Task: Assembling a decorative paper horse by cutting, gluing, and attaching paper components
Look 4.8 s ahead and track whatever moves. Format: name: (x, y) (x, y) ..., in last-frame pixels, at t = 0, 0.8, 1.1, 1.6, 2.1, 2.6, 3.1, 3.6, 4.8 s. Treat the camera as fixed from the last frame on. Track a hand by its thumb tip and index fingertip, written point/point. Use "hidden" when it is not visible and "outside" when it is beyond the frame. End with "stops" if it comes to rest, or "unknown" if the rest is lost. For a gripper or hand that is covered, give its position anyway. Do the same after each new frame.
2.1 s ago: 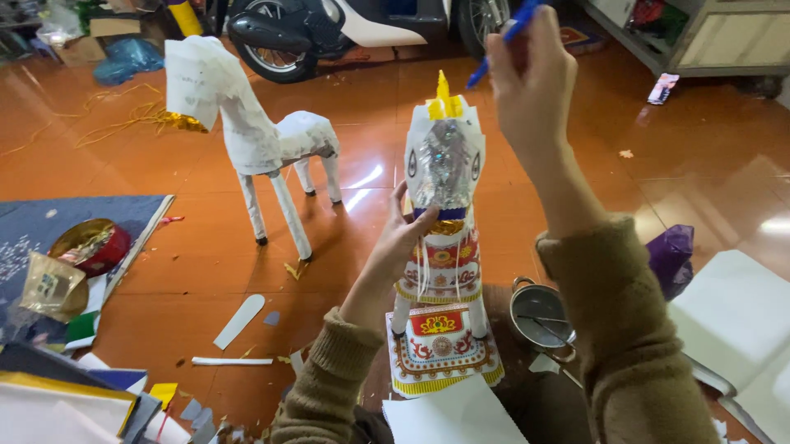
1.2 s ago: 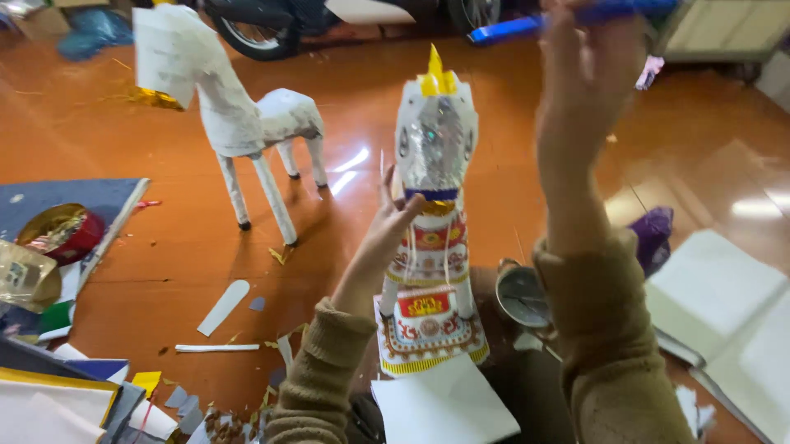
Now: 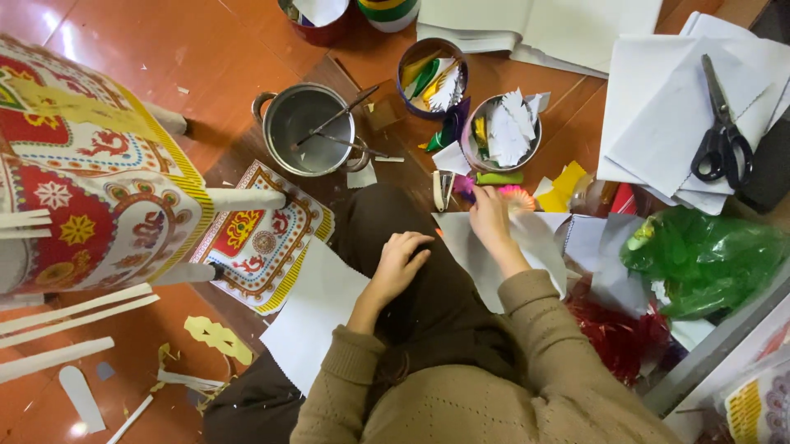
blue pen: (461, 204) (477, 219) stops
white pointed paper ear: hidden hidden hidden hidden (444, 64) (478, 71) (368, 188) (365, 216) (392, 218)
green foil pointed ear: hidden hidden hidden (422, 75) (423, 73) (458, 74) (370, 183) (374, 213) (398, 232)
left hand: (429, 252)/(434, 238) (425, 249)/(431, 238) (425, 246)/(432, 235) (424, 242)/(433, 236) (423, 240)/(431, 236) (424, 243)/(431, 235) (387, 220)/(376, 195) (382, 230)/(371, 218) (398, 239)/(398, 226)
right hand: (476, 205)/(472, 189) (462, 76)/(459, 66) (444, 49)/(450, 47) (441, 60)/(437, 57) (439, 67)/(443, 50) (472, 78)/(470, 56) (390, 208)/(386, 193) (377, 236)/(379, 234) (356, 140)/(359, 135)

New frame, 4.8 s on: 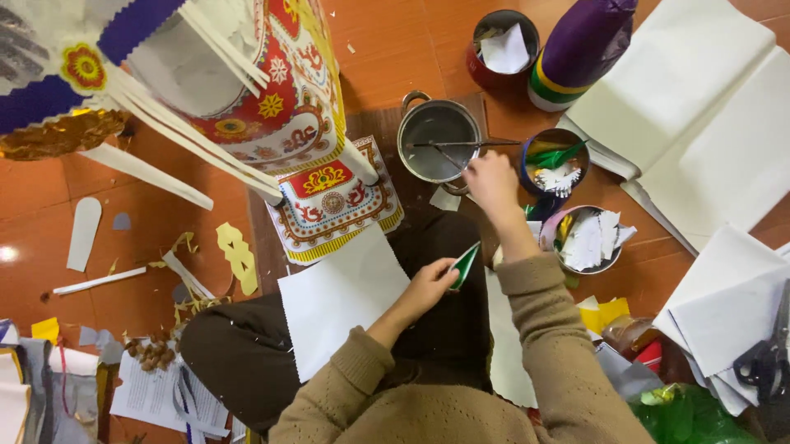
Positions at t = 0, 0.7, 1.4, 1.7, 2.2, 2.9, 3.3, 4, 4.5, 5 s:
white pointed paper ear: (467, 254) (361, 242) (361, 231) (364, 238) (374, 260) (395, 238) (454, 271) (462, 273) stops
green foil pointed ear: (463, 268) (368, 238) (366, 233) (368, 237) (373, 239) (406, 240) (591, 163) (581, 152) stops
thin glue stick: (454, 162) (426, 171) (422, 246) (424, 250) (449, 152) (449, 165) stops
left hand: (463, 274)/(466, 263) (375, 258)/(366, 237) (374, 252)/(361, 231) (374, 259)/(362, 237) (363, 251)/(371, 238) (392, 257)/(392, 244) (444, 287)/(447, 271) (452, 283)/(457, 270) stops
right hand: (467, 174)/(471, 172) (452, 197)/(443, 189) (464, 263)/(448, 253) (459, 265)/(446, 257) (469, 183)/(467, 163) (396, 269)/(394, 266) (560, 182)/(562, 181) (557, 167)/(555, 168) (548, 231)/(546, 227) (515, 214)/(526, 200)

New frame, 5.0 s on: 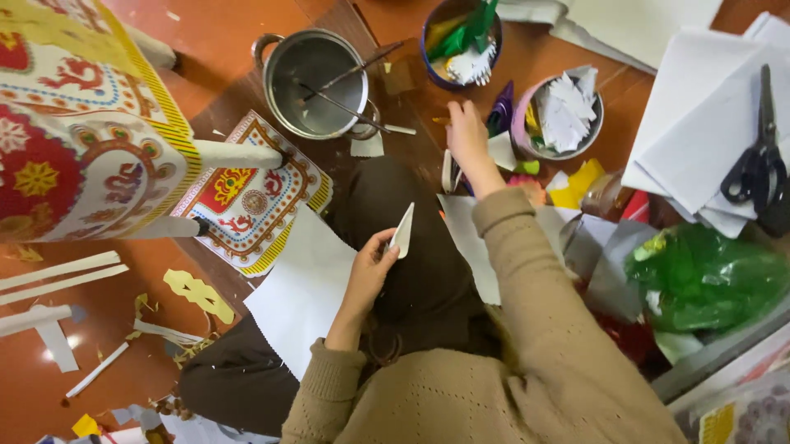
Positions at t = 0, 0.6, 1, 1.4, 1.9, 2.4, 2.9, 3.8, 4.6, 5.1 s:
white pointed paper ear: (402, 232) (393, 221) (357, 233) (344, 241) (312, 241) (269, 227) (287, 236) (318, 239) (352, 230) (358, 229)
thin glue stick: (346, 109) (346, 109) (357, 116) (325, 99) (323, 131) (336, 231) (340, 144) (354, 80) stops
small gold foil piece: (441, 121) (460, 154) (450, 150) (440, 147) (440, 147) (440, 147) (439, 147) (438, 146) hidden hidden
left hand: (397, 246)/(397, 229) (386, 235)/(390, 220) (349, 248)/(357, 235) (341, 259)/(345, 243) (312, 262)/(309, 239) (287, 250)/(266, 233) (297, 254)/(278, 236) (322, 256)/(310, 237) (345, 253)/(352, 230) (345, 252)/(352, 230)
right hand: (447, 126)/(450, 105) (455, 161)/(462, 157) (419, 152)/(413, 142) (353, 134)/(349, 118) (369, 154)/(351, 147) (388, 237)/(371, 232) (384, 166)/(374, 155) (437, 142)/(441, 137) (355, 224)/(345, 213) (356, 215)/(357, 203)

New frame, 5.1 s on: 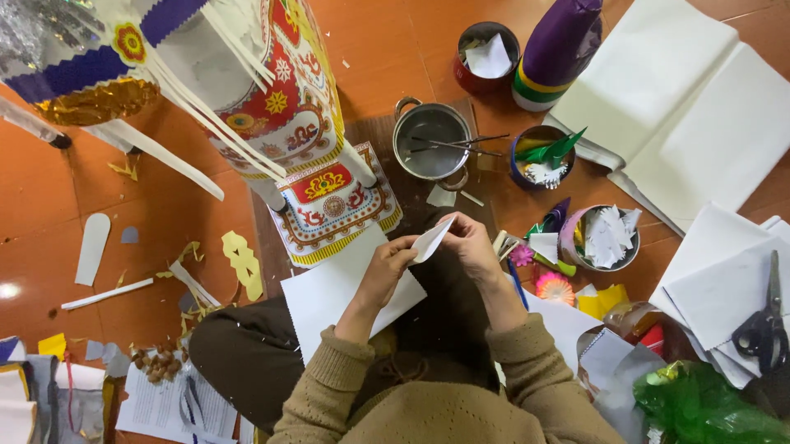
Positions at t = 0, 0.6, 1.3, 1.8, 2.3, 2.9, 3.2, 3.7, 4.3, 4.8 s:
white pointed paper ear: (431, 241) (424, 228) (424, 237) (421, 238) (418, 242) (408, 253) (348, 230) (331, 231) (337, 238) (337, 238)
small gold foil piece: hidden (420, 242) (430, 233) (425, 238) (419, 247) (410, 254) (348, 230) (332, 231) stops
left hand: (417, 251)/(428, 239) (416, 247)/(418, 229) (418, 247)/(420, 239) (412, 247)/(418, 243) (409, 251)/(415, 246) (398, 260)/(405, 249) (343, 240)/(341, 235) (330, 236)/(318, 228) (438, 262)/(443, 247) (483, 324)/(493, 313)
right hand: (432, 231)/(436, 222) (420, 240)/(420, 234) (426, 238)/(442, 196) (426, 241)/(437, 200) (428, 237)/(436, 201) (422, 242)/(423, 241) (479, 241)/(484, 242) (508, 287)/(510, 288) (500, 264)/(499, 248) (581, 333)/(597, 314)

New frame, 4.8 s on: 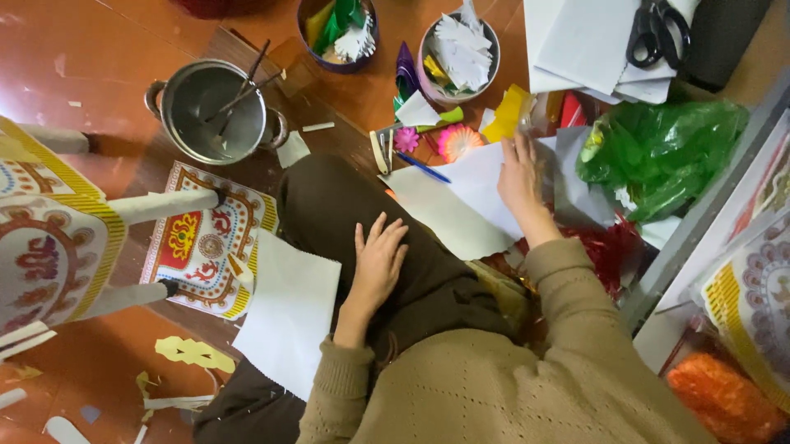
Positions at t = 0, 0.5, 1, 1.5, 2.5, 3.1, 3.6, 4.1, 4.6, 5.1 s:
scalloped printed paper with white back: (467, 200) (467, 200) (510, 173) (524, 131) (493, 178) stops
pink tin of white paper cutouts: (458, 58) (458, 58) (458, 58) (458, 58) (458, 58) (458, 58) (460, 39) (452, 42) stops
left hand: (405, 246)/(408, 229) (405, 253)/(409, 236) (405, 256)/(410, 238) (406, 256)/(411, 238) (329, 347)/(328, 302) (352, 320)/(328, 298) (392, 270)/(381, 239) (390, 267)/(380, 237) (304, 303)/(293, 294) outside
right hand: (504, 167)/(503, 140) (418, 228)/(410, 212) (536, 149)/(527, 137) (519, 179)/(504, 177) (378, 164)/(372, 135) (398, 138)/(402, 110) (458, 82)/(455, 74) (383, 138)/(381, 133) (314, 203)/(318, 209) (302, 207)/(321, 216)

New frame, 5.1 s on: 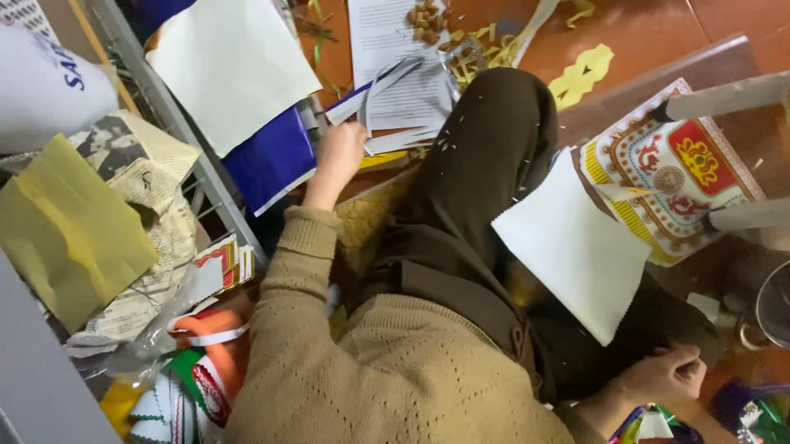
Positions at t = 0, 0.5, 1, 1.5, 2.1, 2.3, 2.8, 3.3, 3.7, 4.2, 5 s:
folded white sheet with zigzag edge: (575, 244) (575, 244) (576, 252) (643, 224) (639, 252) (635, 249) (608, 275) (601, 281) (674, 253) stops
small creased paper-backed foil sheet: hidden hidden hidden hidden hidden hidden hidden outside (640, 274) (659, 291) (644, 311)
left hand: (363, 132)/(365, 140) (415, 172)/(414, 168) (519, 260)/(568, 266) (559, 236)/(565, 238) (566, 280)/(570, 268) (567, 276)/(559, 265) (541, 298)/(584, 298) (524, 274)/(576, 302) (609, 282)/(621, 250) (658, 290)/(656, 277) (661, 291)/(670, 291)
right hand: (701, 351)/(670, 351) (565, 433)/(579, 430) (497, 393)/(517, 391) (511, 389)/(517, 391) outside outside (483, 423)/(492, 418) outside (664, 309)/(662, 300) (734, 365)/(735, 351) (660, 334)/(658, 334)

